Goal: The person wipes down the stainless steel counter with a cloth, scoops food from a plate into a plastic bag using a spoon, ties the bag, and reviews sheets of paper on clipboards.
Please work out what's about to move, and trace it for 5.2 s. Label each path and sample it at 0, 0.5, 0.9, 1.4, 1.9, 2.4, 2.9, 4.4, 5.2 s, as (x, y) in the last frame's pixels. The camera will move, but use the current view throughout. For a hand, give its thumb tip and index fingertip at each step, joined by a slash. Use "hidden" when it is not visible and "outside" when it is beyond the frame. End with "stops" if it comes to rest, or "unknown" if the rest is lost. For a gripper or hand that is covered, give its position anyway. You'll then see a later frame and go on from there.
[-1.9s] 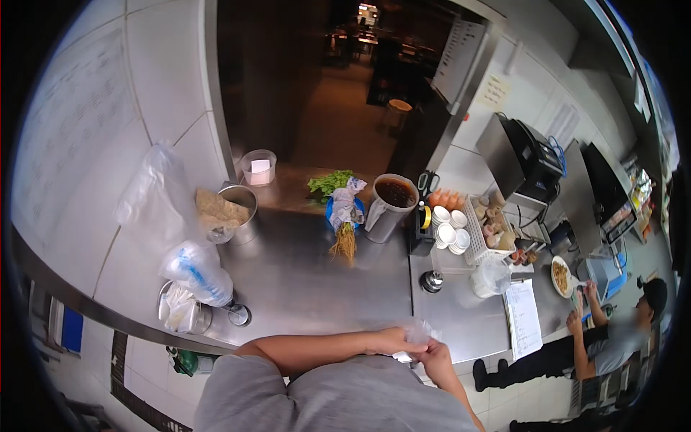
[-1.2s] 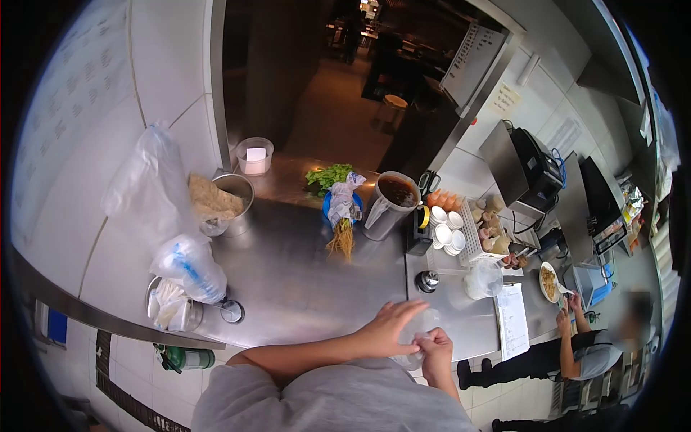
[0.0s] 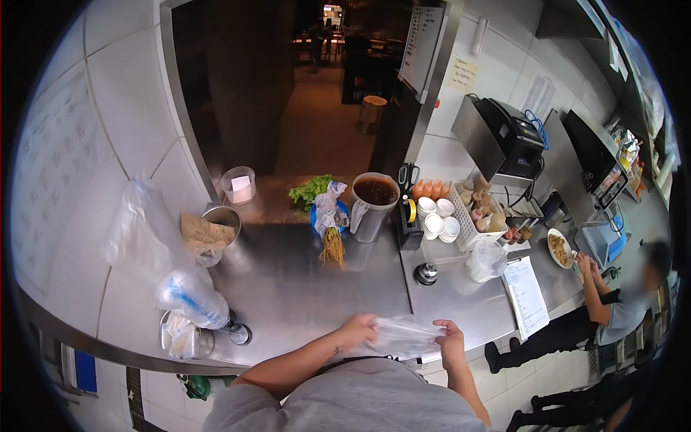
clear plastic bag: (404, 336) (405, 332) (395, 330) (408, 344) (470, 366) (506, 375) (535, 329) (566, 293) (584, 238)
white plastic serving spoon: (570, 252) (570, 252) (570, 252) (570, 252) (570, 252) (570, 252) (570, 252) (571, 256) (586, 240)
left hand: (376, 336)/(377, 330) (375, 326)/(385, 313) (359, 323)/(367, 312) (377, 337)/(388, 324) (450, 361)/(459, 344) (490, 371)/(500, 354) (521, 330)/(523, 314) (561, 293)/(560, 286) (580, 239)/(579, 224)
right hand: (435, 341)/(433, 328) (432, 344)/(432, 331) (428, 348)/(429, 331) (436, 354)/(437, 342) (499, 376)/(503, 364) (539, 382)/(538, 378) (560, 327)/(560, 322) (572, 263)/(572, 260) (590, 246)/(589, 241)

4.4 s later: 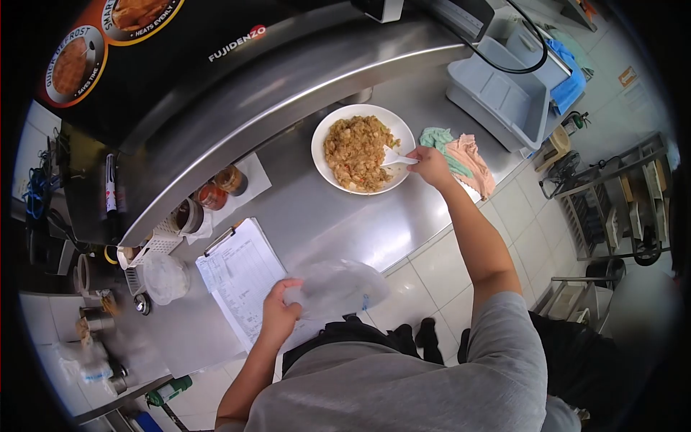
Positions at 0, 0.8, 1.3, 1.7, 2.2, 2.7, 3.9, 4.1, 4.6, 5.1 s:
clear plastic bag: (335, 289) (367, 129) (320, 213) (323, 222) (323, 223) (331, 213) (326, 220) (324, 221) (332, 212) (326, 219)
white plastic serving spoon: (395, 158) (383, 126) (322, 210) (392, 162) (375, 172) (397, 158) (381, 160) (388, 161) (396, 161) (369, 160)
left hand: (296, 306)/(299, 284) (340, 143)/(330, 101) (304, 245)/(283, 208) (308, 258)/(287, 219) (309, 263)/(289, 222) (316, 244)/(297, 207) (312, 256)/(290, 213) (309, 256)/(287, 212) (317, 237)/(298, 200) (308, 250)/(287, 207)
right hand: (411, 169)/(411, 160) (418, 136)/(414, 120) (360, 209)/(353, 201) (428, 164)/(426, 154) (387, 183)/(387, 175) (408, 171)/(412, 159) (395, 167)/(393, 160) (395, 175)/(398, 163) (410, 182)/(410, 166) (398, 191)/(398, 174)

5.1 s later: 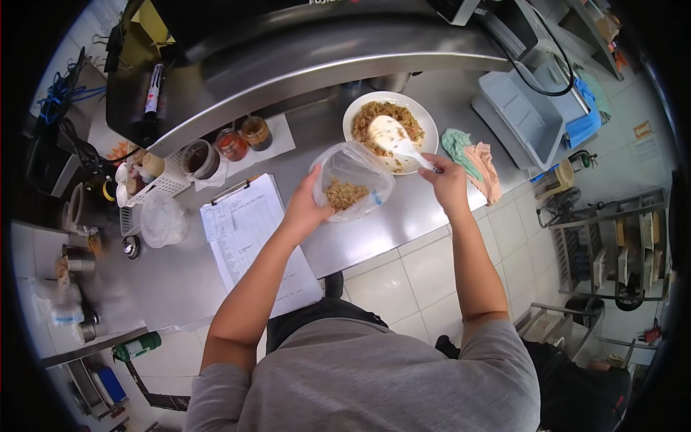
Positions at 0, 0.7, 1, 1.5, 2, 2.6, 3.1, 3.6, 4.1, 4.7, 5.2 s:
clear plastic bag: (352, 184) (322, 197) (264, 247) (196, 311) (160, 309) (176, 294) (184, 299) (185, 296) (182, 292) (173, 294) (157, 278)
left hand: (328, 210)/(316, 165) (302, 232)/(259, 186) (270, 256)/(261, 231) (187, 314)/(189, 310) (140, 301)/(140, 298) (161, 293)/(164, 294) (159, 296)/(164, 295) (163, 294)/(164, 291) (161, 295)/(164, 293) (150, 303)/(150, 301) (130, 290)/(123, 280)
right hand: (423, 172)/(425, 157) (326, 209)/(318, 181) (243, 244)/(225, 234) (202, 298)/(202, 289) (144, 309)/(142, 299) (160, 296)/(162, 291) (167, 301)/(168, 296) (162, 300)/(168, 296) (168, 292)/(167, 287) (165, 298)/(162, 290) (305, 298)/(332, 289)

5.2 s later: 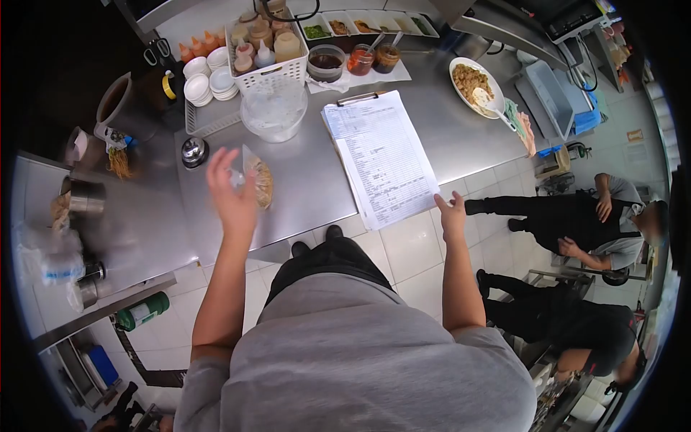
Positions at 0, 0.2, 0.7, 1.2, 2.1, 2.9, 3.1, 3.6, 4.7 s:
thin bundle of printed forms: (381, 159) (383, 158) (389, 158) (391, 157) (425, 172) (468, 185) (473, 192) (481, 197) (488, 196)
thick stack of printed table sheets: hidden hidden hidden hidden (366, 136) (366, 136) (391, 152) stops
left hand: (250, 169)/(240, 154) (320, 169)/(320, 150) (346, 144)/(347, 133) (361, 103)/(360, 99) (380, 134)/(376, 121) (367, 213)/(383, 202) (379, 186)/(378, 181) (380, 198)/(387, 185) (374, 178)/(383, 154)
right hand: (436, 197)/(454, 192) (432, 198)/(443, 191) (445, 187)/(443, 190) (431, 194)/(426, 196) (467, 215)/(462, 214) (484, 225)/(480, 219) (487, 228)/(483, 225) (490, 235)/(483, 231) (491, 241)/(485, 236)

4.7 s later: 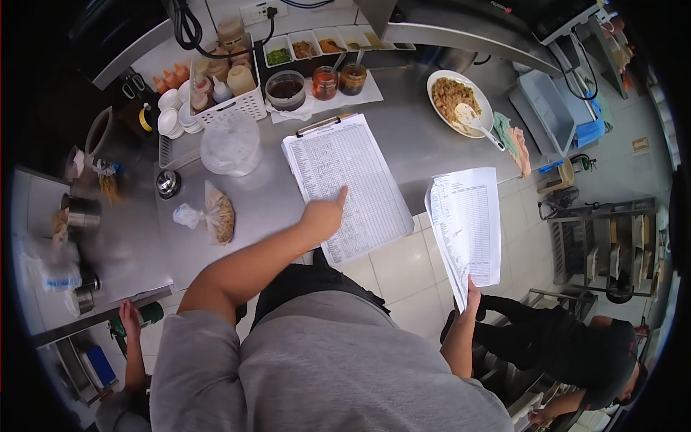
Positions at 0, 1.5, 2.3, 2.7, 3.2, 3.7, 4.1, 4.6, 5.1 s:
thin bundle of printed forms: (465, 228) (437, 199) (438, 198) (439, 199) (448, 230) (403, 280) (389, 272) stops
left hand: (331, 213)/(342, 187) (331, 169)/(335, 152) (335, 232)/(353, 209) (338, 231)/(353, 209) (333, 239)/(353, 223) (323, 247)/(342, 245) (324, 260)/(350, 238) (325, 261)/(351, 234) (332, 261)/(351, 235)
right hand: (470, 275)/(464, 269) (449, 244)/(447, 237) (449, 243)/(447, 235) (448, 245)/(445, 237) (437, 268)/(433, 263) (421, 291)/(419, 290) (412, 279)/(409, 274) (408, 276)/(408, 274) (405, 279)/(406, 276)

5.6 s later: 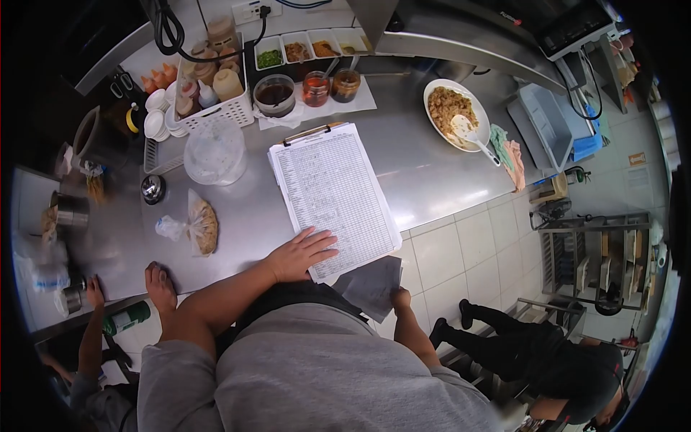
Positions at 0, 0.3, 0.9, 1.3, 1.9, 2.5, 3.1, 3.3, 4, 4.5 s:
thin bundle of printed forms: (371, 286) (372, 286) (372, 287) (371, 287) (372, 287) (473, 278) (365, 226) (355, 223) (342, 249) (330, 259)
thick stack of printed table sheets: (336, 200) (336, 200) (336, 200) (336, 200) (336, 200) (342, 179) (312, 92) (344, 127) (367, 209) (364, 219)
left hand: (313, 278)/(336, 251) (315, 278)/(336, 251) (316, 277)/(336, 251) (313, 278)/(337, 251) (315, 277)/(336, 252) (308, 187)/(307, 174) (255, 98)/(265, 94) (288, 158)/(295, 152) (314, 157)/(314, 146) (314, 156)/(314, 152)
right hand: (392, 291)/(391, 289) (392, 292)/(391, 289) (393, 294)/(391, 289) (392, 294)/(391, 290) (393, 294)/(392, 291) (487, 313)/(488, 310) (390, 276)/(393, 266) (369, 259)/(372, 250) (378, 266)/(384, 254) (381, 271)/(385, 264)

